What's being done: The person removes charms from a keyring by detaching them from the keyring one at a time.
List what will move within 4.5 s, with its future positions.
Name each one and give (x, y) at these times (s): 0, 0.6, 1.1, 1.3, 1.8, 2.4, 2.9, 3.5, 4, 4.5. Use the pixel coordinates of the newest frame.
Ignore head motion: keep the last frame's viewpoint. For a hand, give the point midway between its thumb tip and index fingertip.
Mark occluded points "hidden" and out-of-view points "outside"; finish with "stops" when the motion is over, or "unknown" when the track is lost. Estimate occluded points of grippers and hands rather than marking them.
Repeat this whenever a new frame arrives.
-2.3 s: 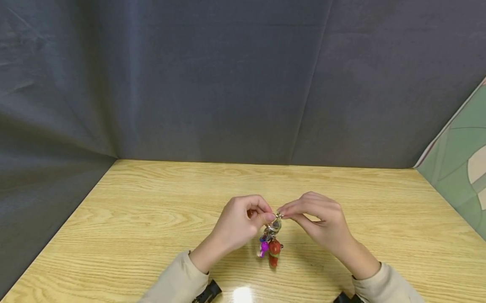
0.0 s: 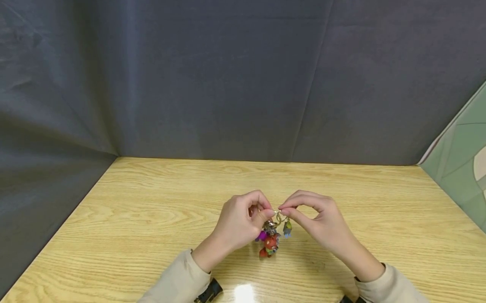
keyring with key and colorful charms: (270, 234) (273, 241) (273, 242) (272, 242) (274, 245) (267, 238) (267, 236) (274, 221) (273, 229) (272, 229)
small blue-gray charm with ring: (287, 228) (283, 231) hidden hidden hidden hidden hidden (283, 213) (282, 223) (282, 225)
right hand: (286, 213) (294, 216) (295, 219) (295, 220) (297, 220) (292, 222) (288, 223) (292, 205) (289, 206) (286, 212)

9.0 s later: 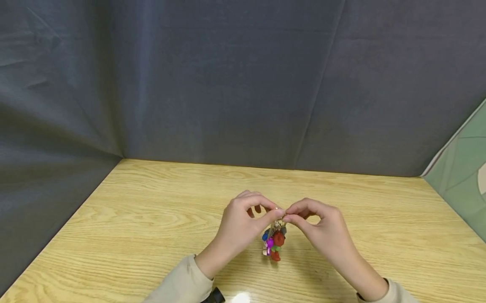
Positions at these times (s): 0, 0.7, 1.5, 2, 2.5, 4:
keyring with key and colorful charms: (275, 236) (275, 234) (275, 240) (270, 231) (268, 230) (265, 228)
small blue-gray charm with ring: (284, 229) (287, 232) (291, 237) (312, 215) (317, 212) (302, 189)
right hand: (291, 217) (289, 221) (291, 221) (317, 202) (324, 192) (309, 180)

